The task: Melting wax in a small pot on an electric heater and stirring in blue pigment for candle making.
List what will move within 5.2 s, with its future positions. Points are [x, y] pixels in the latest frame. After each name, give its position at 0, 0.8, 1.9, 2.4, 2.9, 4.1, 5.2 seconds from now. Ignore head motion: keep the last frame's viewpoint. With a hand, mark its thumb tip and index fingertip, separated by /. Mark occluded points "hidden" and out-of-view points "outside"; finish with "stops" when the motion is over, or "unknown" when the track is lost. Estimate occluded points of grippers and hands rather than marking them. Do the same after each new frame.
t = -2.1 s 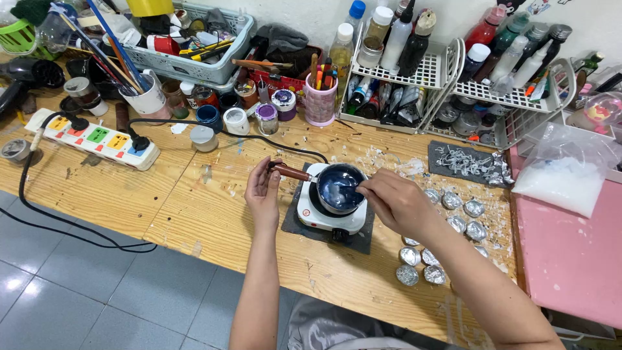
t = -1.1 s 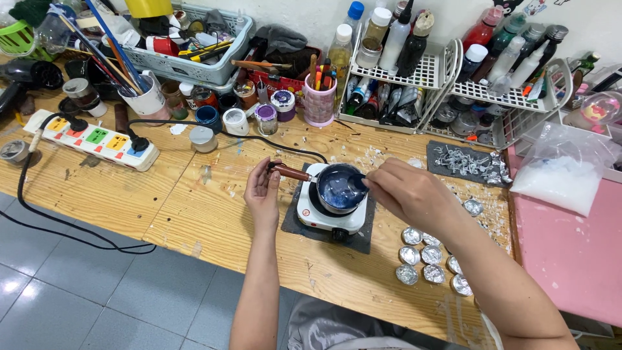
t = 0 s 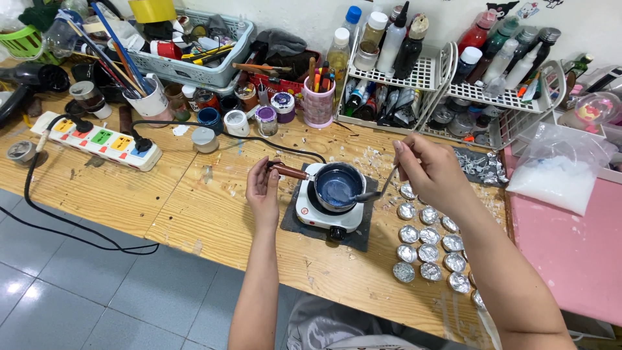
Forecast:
metal spoon: [381, 190] [353, 160] [349, 180] [349, 172] [352, 174] [358, 175] [352, 180]
right hand: [397, 147]/[401, 164] [379, 174]/[370, 165] [357, 184]/[359, 179] [357, 179]/[360, 172] [361, 183]/[364, 175] [363, 173]/[365, 171] [362, 177]/[363, 177]

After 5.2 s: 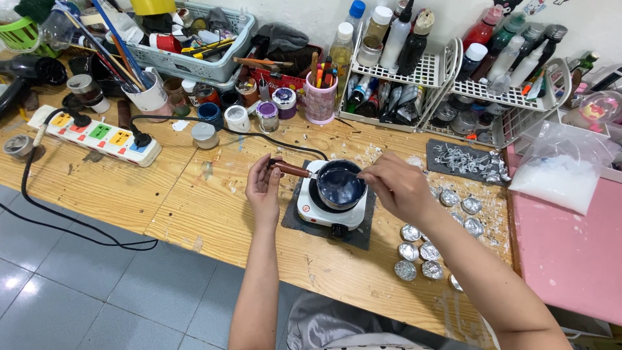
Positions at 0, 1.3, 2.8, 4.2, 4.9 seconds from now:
metal spoon: [355, 177] [353, 182] [369, 169] [360, 180] [349, 195]
right hand: [364, 174]/[365, 175] [363, 203]/[361, 193] [391, 174]/[388, 167] [367, 185]/[371, 178] [360, 203]/[357, 193]

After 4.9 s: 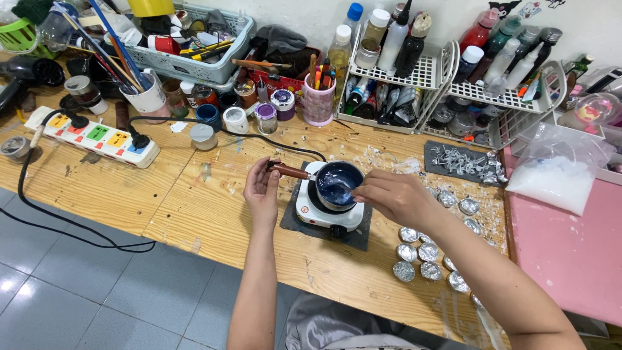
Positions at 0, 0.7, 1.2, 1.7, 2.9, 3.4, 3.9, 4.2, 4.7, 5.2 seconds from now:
metal spoon: [347, 194] [366, 181] [362, 170] [367, 178] [364, 177] [368, 176] [356, 187] [363, 176] stops
right hand: [357, 202]/[355, 193] [374, 172]/[372, 178] [393, 158]/[383, 163] [370, 178]/[376, 178] [367, 183]/[372, 181] [387, 164]/[379, 173] [364, 188]/[367, 186] [370, 179]/[373, 177] [385, 159]/[377, 169] [367, 184]/[373, 182]

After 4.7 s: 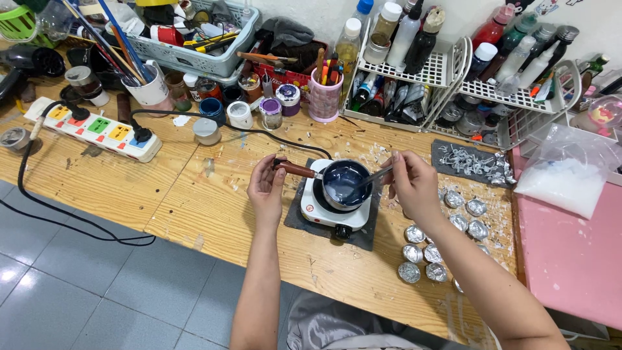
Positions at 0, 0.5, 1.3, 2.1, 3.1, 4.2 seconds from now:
right hand: [393, 158]/[383, 168] [374, 184]/[380, 182] [374, 189]/[379, 187] [395, 165]/[392, 169] [381, 173]/[381, 171] [406, 152]/[394, 160]

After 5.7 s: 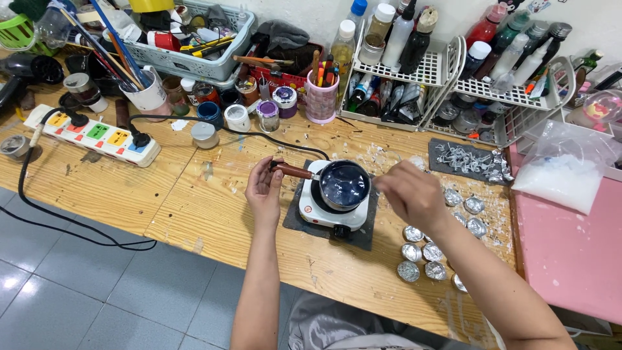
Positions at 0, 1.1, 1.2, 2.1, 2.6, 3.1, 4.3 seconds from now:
right hand: [381, 178]/[379, 180] [383, 165]/[375, 173] [387, 161]/[378, 169] [376, 180]/[378, 186] [396, 157]/[388, 162] [366, 188]/[374, 187] [383, 164]/[376, 174]

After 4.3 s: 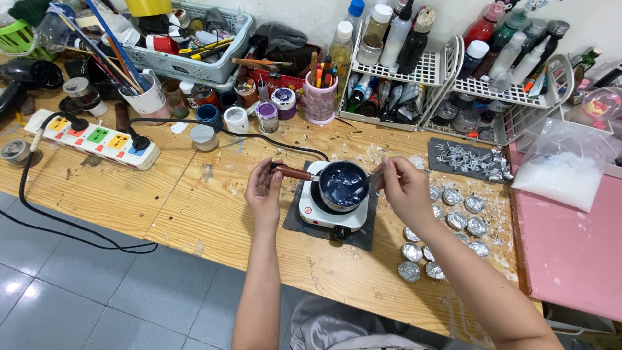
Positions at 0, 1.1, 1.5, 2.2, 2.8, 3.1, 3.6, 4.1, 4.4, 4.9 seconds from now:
right hand: [382, 165]/[375, 174] [369, 185]/[376, 183] [385, 161]/[378, 170] [373, 181]/[377, 177] [382, 166]/[374, 174] [395, 158]/[384, 164] [378, 179]/[380, 176] [370, 194]/[375, 191] [376, 189]/[370, 188] [405, 186]/[394, 182]

